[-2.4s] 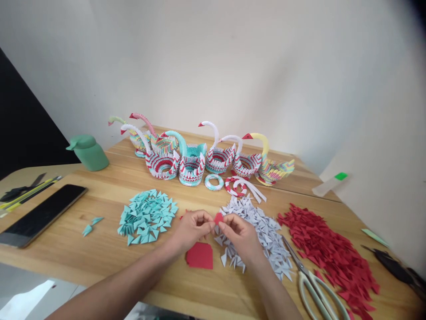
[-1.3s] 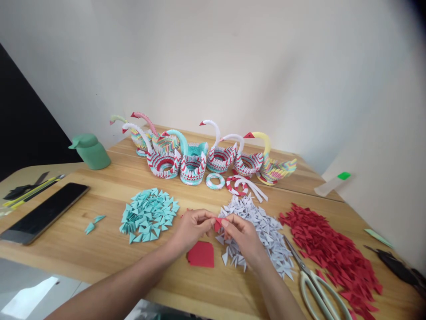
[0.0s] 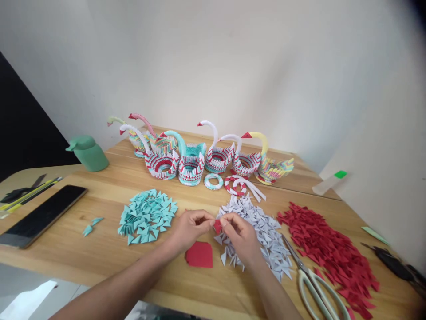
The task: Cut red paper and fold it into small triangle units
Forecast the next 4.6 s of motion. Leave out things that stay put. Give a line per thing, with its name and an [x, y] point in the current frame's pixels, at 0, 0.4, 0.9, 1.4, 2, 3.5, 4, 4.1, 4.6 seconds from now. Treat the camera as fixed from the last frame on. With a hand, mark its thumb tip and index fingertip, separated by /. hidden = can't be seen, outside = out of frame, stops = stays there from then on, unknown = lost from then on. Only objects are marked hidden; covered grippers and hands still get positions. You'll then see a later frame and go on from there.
small folded red paper piece: [218, 226] [218, 217] [221, 222] [218, 217] [220, 224] [217, 221] [228, 219] [227, 221] [220, 218]
left hand: [216, 221]/[215, 228] [217, 220]/[214, 226] [221, 225]/[218, 233] [217, 220]/[213, 226] [220, 225]/[214, 232] [217, 218]/[213, 225] [230, 216]/[223, 222] [229, 217]/[222, 225] [222, 216]/[220, 222]
right hand: [223, 219]/[222, 227] [222, 219]/[223, 228] [222, 219]/[221, 228] [222, 220]/[221, 227] [224, 218]/[224, 228] [231, 220]/[223, 217] [282, 296]/[271, 286] [263, 245]/[264, 261] [227, 221]/[227, 230]

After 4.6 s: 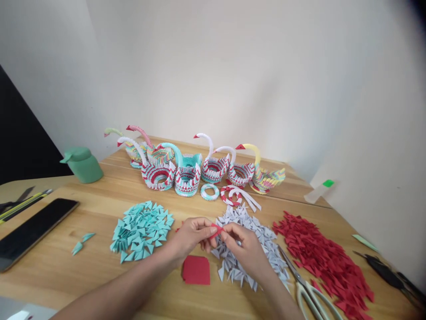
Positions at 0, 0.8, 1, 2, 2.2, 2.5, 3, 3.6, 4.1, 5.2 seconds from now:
right hand: [223, 233]/[223, 242] [222, 232]/[223, 242] [222, 232]/[223, 242] [220, 233]/[223, 242] [224, 228]/[225, 239] [224, 229]/[220, 230] [219, 232]/[220, 240] [224, 235]/[218, 235] [224, 238]/[217, 239] [223, 234]/[222, 228]

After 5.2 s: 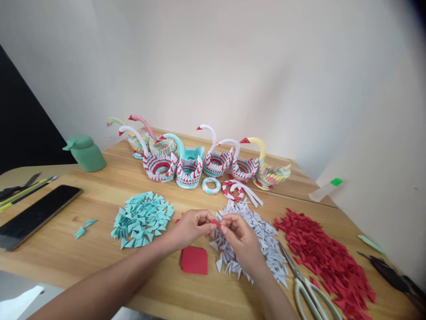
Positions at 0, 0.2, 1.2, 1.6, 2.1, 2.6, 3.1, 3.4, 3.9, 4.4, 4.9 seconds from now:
small folded red paper piece: [216, 223] [216, 225] [221, 225] [222, 227] [221, 228] [223, 229] stops
right hand: [223, 227]/[222, 221] [220, 228]/[216, 223] [225, 222]/[223, 231] [226, 223]/[225, 232] [223, 226]/[221, 234] [227, 223]/[227, 235] [228, 224]/[228, 236] stops

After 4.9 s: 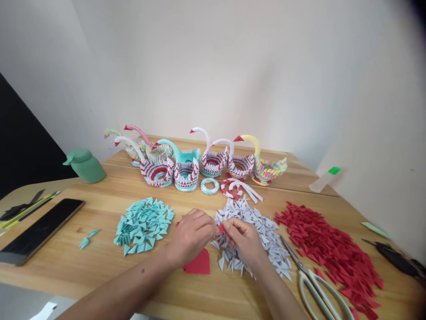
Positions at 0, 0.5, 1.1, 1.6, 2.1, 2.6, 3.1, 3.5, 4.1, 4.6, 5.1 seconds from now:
left hand: [217, 230]/[217, 235] [219, 230]/[216, 232] [217, 224]/[211, 232] [218, 225]/[213, 233] [219, 226]/[215, 234] [217, 223]/[214, 231] [218, 222]/[214, 223] [220, 228]/[218, 216] [215, 225]/[217, 227] [214, 225]/[216, 231] [216, 228]/[219, 233]
right hand: [223, 221]/[226, 237] [223, 224]/[227, 241] [220, 225]/[220, 235] [224, 221]/[223, 232] [220, 224]/[221, 231] [225, 219]/[220, 228] [221, 223]/[219, 221] stops

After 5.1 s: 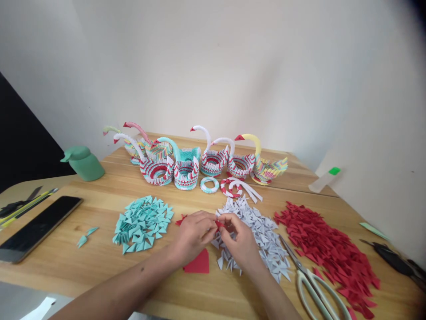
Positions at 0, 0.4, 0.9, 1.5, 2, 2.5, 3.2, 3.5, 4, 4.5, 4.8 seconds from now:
left hand: [216, 228]/[220, 232] [214, 229]/[223, 218] [214, 224]/[216, 210] [214, 226]/[217, 209] [213, 226]/[218, 211] [212, 226]/[217, 209] [219, 225]/[224, 220] [219, 224]/[223, 224] [214, 223]/[212, 228] stops
right hand: [222, 225]/[217, 222] [225, 225]/[221, 223] [224, 219]/[216, 217] [221, 223]/[217, 221] [221, 225]/[219, 229] [221, 224]/[220, 225] [223, 224]/[221, 212] [222, 224]/[218, 214] [218, 223]/[215, 222] [219, 222]/[218, 225] [217, 224]/[217, 224]

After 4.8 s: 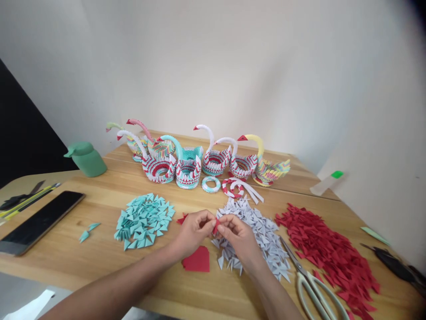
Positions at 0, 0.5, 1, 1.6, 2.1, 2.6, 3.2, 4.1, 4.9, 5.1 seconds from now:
left hand: [219, 222]/[216, 230] [219, 226]/[216, 228] [220, 223]/[220, 217] [218, 226]/[216, 228] [215, 227]/[216, 232] [219, 227]/[217, 227] [218, 231]/[220, 230] [219, 226]/[222, 224] stops
right hand: [218, 224]/[219, 224] [217, 225]/[219, 225] [224, 222]/[223, 224] [220, 223]/[222, 226] [221, 225]/[221, 227] [222, 222]/[222, 225] [225, 222]/[223, 228] [224, 225]/[220, 225] [227, 229]/[224, 230] [226, 230]/[222, 229]

